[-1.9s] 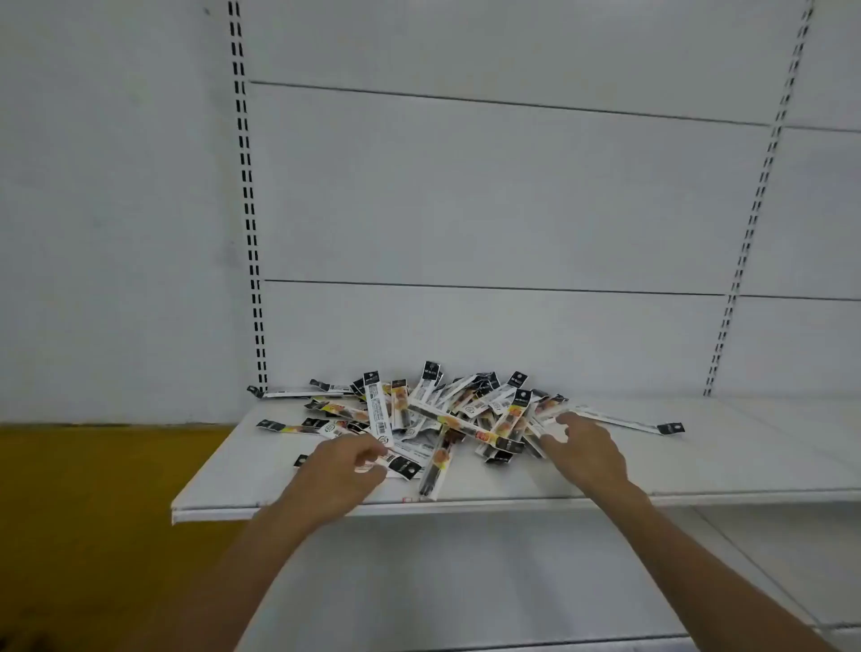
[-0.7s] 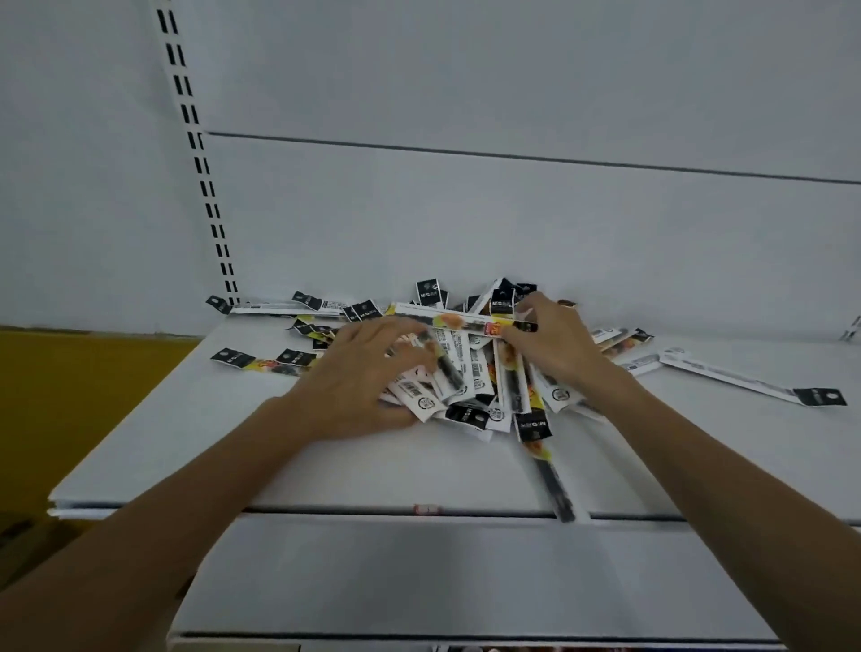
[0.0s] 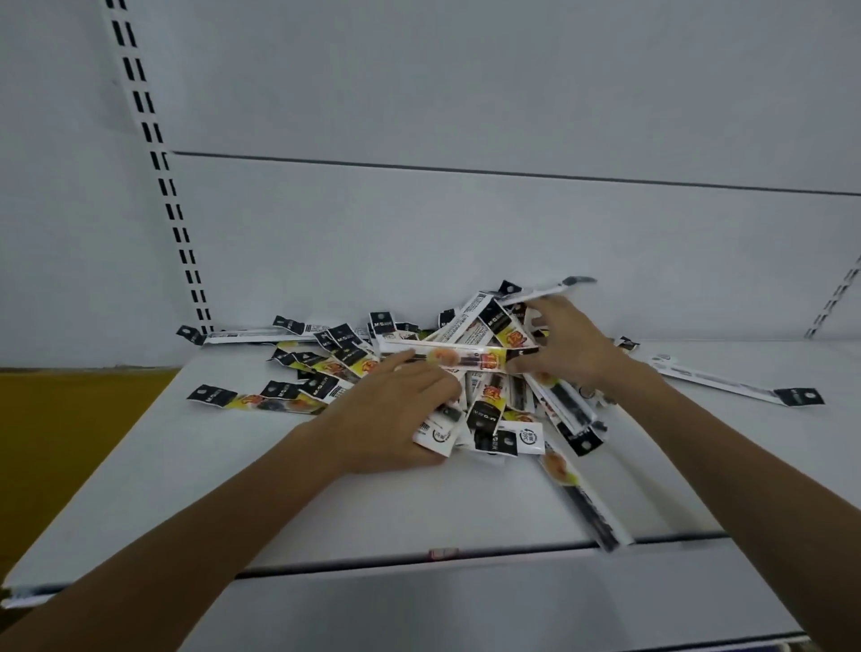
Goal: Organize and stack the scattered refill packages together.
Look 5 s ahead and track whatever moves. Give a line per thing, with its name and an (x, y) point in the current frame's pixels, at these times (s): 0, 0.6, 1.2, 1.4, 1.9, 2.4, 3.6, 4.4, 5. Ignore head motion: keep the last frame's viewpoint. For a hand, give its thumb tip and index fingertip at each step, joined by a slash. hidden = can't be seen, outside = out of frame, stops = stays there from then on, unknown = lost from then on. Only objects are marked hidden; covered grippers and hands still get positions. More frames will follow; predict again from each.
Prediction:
pile of refill packages: (451, 376) (447, 389) (426, 395) (415, 392) (411, 405) (403, 408) (397, 407) (396, 405) (389, 403)
left hand: (454, 451)/(459, 404) (448, 473)/(456, 379) (439, 476)/(428, 381) (461, 455)/(411, 394) (467, 459)/(417, 407) (465, 453)/(449, 366) (460, 463)/(413, 414) (465, 455)/(429, 371) (485, 441)/(432, 368)
right hand: (499, 366)/(516, 307) (518, 347)/(546, 340) (497, 374)/(525, 371) (535, 373)/(540, 354) (530, 318)/(532, 307) (445, 341)/(470, 321) (420, 384)/(409, 315) (427, 388)/(475, 336) (478, 319)/(478, 296)

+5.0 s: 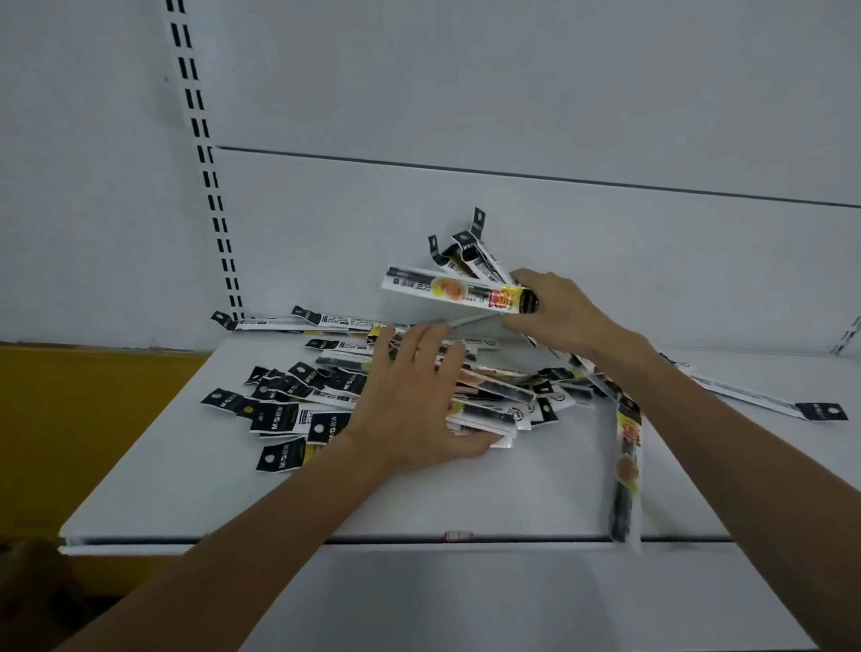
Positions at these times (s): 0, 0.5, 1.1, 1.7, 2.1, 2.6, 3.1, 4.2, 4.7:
single refill package with yellow label: (627, 469) (627, 469) (627, 469) (627, 469) (627, 469) (627, 469) (640, 467) (416, 501) (416, 501)
single white refill package: (760, 398) (760, 398) (760, 398) (760, 398) (758, 409) (614, 378) (645, 383) hidden hidden
left hand: (502, 433)/(452, 362) (372, 457)/(366, 363) (298, 342)/(262, 302) (319, 301)/(325, 303) (437, 448)/(444, 373) (500, 448)/(483, 396) (611, 494)/(631, 480) (394, 494)/(399, 406) (338, 352)/(298, 301)
right hand: (499, 318)/(500, 295) (437, 356)/(417, 308) (492, 346)/(490, 307) (505, 337)/(509, 311) (654, 377)/(672, 373) (624, 390)/(591, 338) (606, 383)/(603, 374) (553, 319)/(558, 308) (531, 309)/(532, 310)

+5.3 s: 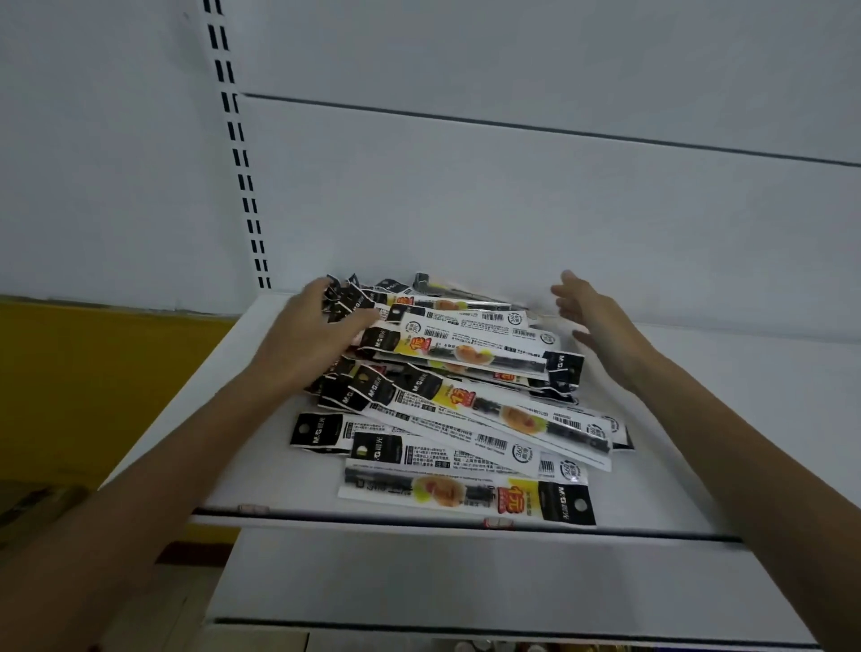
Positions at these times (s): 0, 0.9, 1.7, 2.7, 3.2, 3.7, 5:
pile of refill packages: (455, 390) (434, 353) (444, 364) (455, 372) stops
single refill package with yellow label: (465, 495) (454, 402) (473, 450) stops
small bunch of refill packages: hidden hidden hidden hidden (400, 347) (385, 246) (284, 300)
small bunch of refill packages: hidden hidden hidden (427, 337) (511, 269) (514, 262) (416, 297)
left hand: (379, 305)/(339, 269) (438, 418)/(415, 342) (462, 424)/(456, 353) (429, 335)/(431, 341) (371, 329)/(406, 305) (371, 268)/(361, 284) (285, 262)/(298, 270)
right hand: (559, 272)/(544, 287) (470, 403)/(449, 322) (443, 307)/(436, 287) (444, 390)/(451, 383) (529, 319)/(532, 308) (521, 300)/(517, 323) (430, 336)/(427, 299)

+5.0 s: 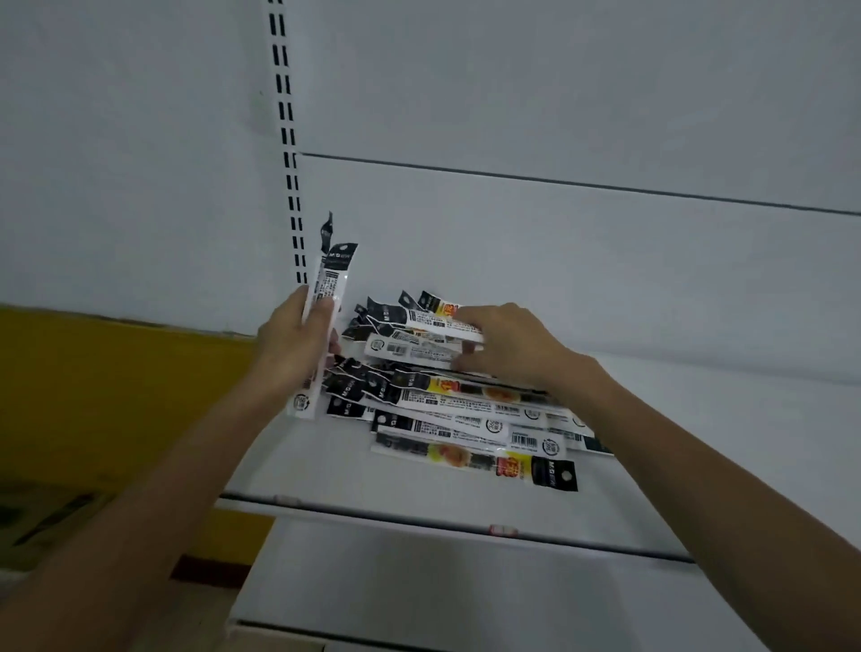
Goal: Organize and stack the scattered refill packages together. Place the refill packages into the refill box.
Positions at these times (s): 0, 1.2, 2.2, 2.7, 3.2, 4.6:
small bunch of refill packages: (323, 323) (438, 284) outside outside outside outside
small bunch of refill packages: (437, 325) (553, 309) outside hidden outside outside
left hand: (326, 290)/(336, 298) (430, 289)/(424, 313) outside outside outside outside
right hand: (448, 360)/(447, 327) (548, 345)/(578, 339) outside unknown

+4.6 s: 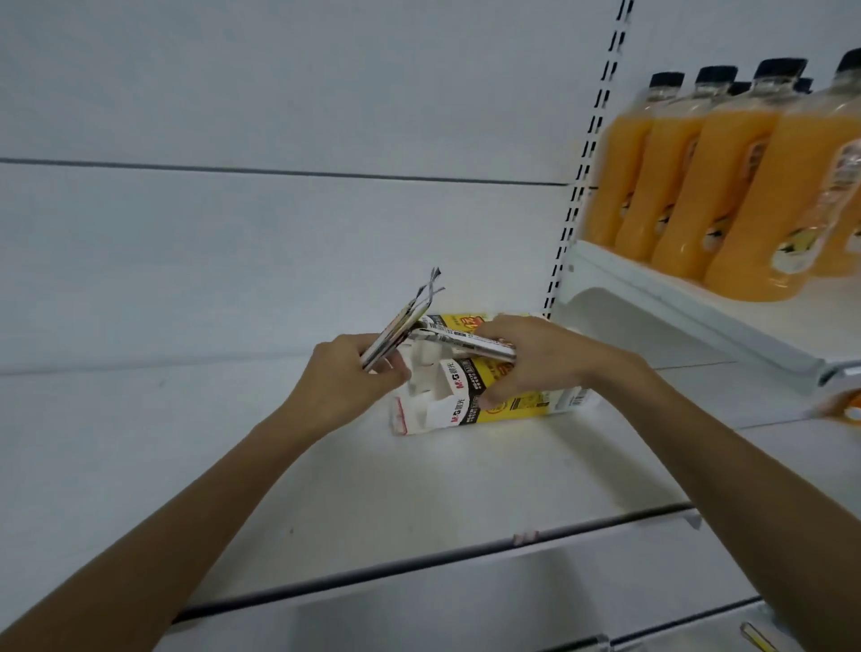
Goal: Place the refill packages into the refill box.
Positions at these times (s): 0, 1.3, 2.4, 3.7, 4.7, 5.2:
small bunch of refill packages: (397, 329) (420, 261) hidden hidden hidden hidden
small bunch of refill packages: (468, 343) (555, 90) (516, 151) (438, 272) hidden hidden
yellow and white refill box: (491, 397) (519, 352) (505, 347) (507, 357) (567, 313) (520, 323)
yellow and white refill box: (464, 333) (464, 333) (464, 333) (464, 333) (477, 357) (388, 369)
left hand: (404, 362)/(397, 375) (495, 315)/(448, 259) (487, 314)/(439, 276) (492, 312)/(429, 275) (494, 377)/(517, 325) (489, 348)/(418, 342)
right hand: (471, 400)/(472, 359) (499, 121)/(492, 172) (504, 135)/(506, 163) (447, 264)/(451, 234) (550, 337)/(573, 311) (511, 351)/(532, 317)

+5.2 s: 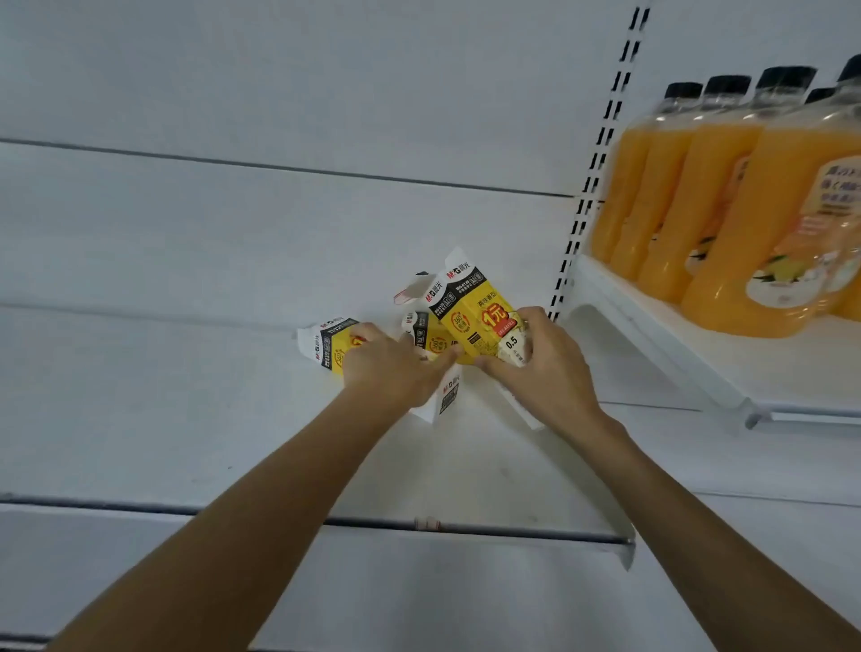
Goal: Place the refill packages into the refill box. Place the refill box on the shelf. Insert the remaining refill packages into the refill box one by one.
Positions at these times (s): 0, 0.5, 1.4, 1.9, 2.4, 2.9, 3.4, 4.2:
yellow and white refill box: (488, 327) (421, 341) outside outside outside outside outside outside
yellow and white refill box: (377, 356) (286, 411) outside outside outside outside outside outside
left hand: (455, 347)/(398, 333) (316, 407)/(263, 371) outside unknown
right hand: (471, 352)/(504, 323) (406, 340)/(433, 324) outside outside outside outside outside outside

